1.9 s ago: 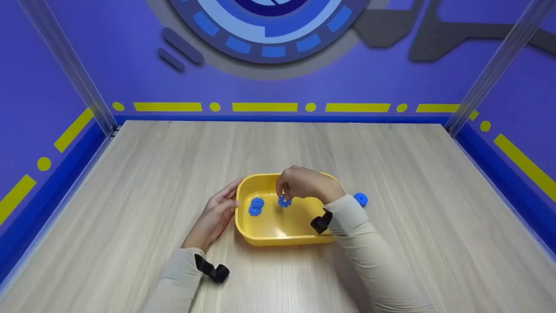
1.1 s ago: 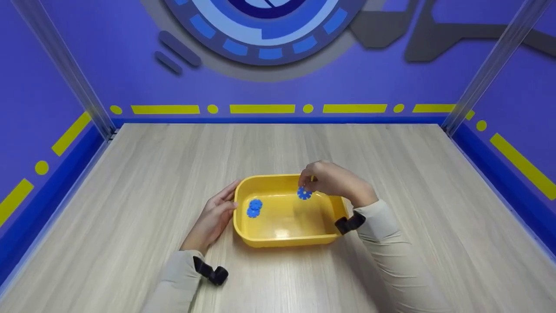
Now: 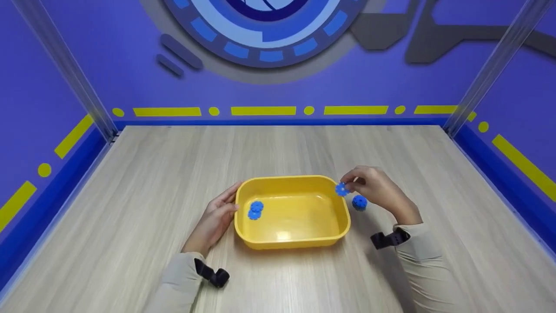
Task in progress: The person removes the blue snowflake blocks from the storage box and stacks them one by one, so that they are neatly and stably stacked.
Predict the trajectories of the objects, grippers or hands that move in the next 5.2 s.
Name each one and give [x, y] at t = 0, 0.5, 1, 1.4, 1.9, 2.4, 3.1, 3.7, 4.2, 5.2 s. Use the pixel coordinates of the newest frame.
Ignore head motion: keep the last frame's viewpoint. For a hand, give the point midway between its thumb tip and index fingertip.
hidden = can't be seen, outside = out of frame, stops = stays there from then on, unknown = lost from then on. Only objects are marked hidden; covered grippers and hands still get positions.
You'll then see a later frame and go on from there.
blue snowflake block: [342, 189] [353, 192] [358, 197] [360, 199] stops
right hand: [347, 189] [359, 191] [365, 195] [366, 197] [366, 198] [367, 195] [347, 181] [306, 183] [281, 193] [258, 210]

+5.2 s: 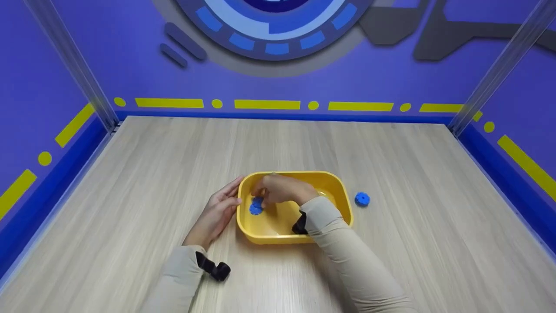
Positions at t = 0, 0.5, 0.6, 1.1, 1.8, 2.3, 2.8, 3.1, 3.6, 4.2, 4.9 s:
blue snowflake block: [258, 202] [260, 207] [261, 207] [271, 208] [285, 200] [301, 193] [319, 188] [331, 185] [349, 185] [359, 192] [363, 196]
right hand: [261, 205] [264, 211] [266, 211] [273, 208] [287, 199] [304, 192] [322, 186] [335, 184] [355, 184] [366, 191] [370, 195]

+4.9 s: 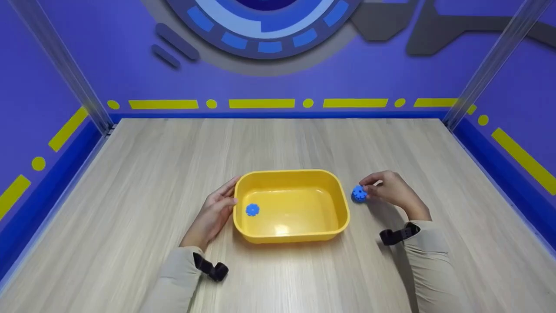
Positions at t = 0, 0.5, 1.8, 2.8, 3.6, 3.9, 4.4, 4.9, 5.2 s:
blue snowflake block: [252, 210] [252, 210] [252, 210] [252, 210] [252, 210] [255, 210] [261, 209] [270, 204] [276, 198]
right hand: [366, 191] [366, 191] [326, 176] [264, 201] [256, 213] [260, 212] [266, 209] [274, 201] [280, 197]

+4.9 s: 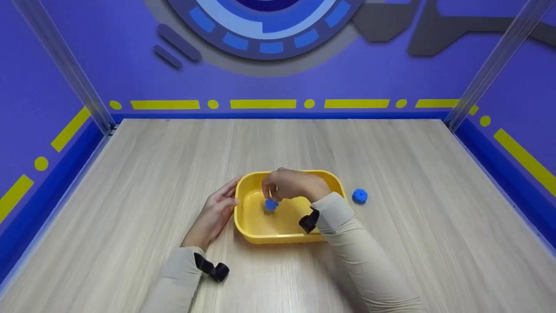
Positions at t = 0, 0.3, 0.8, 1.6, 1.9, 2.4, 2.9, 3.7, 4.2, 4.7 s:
blue snowflake block: [271, 204] [278, 199] [291, 193] [322, 186] [332, 186] [346, 186] [356, 190] [361, 191] stops
right hand: [276, 202] [282, 197] [295, 191] [327, 185] [337, 186] [352, 187] [362, 189] [368, 191] stops

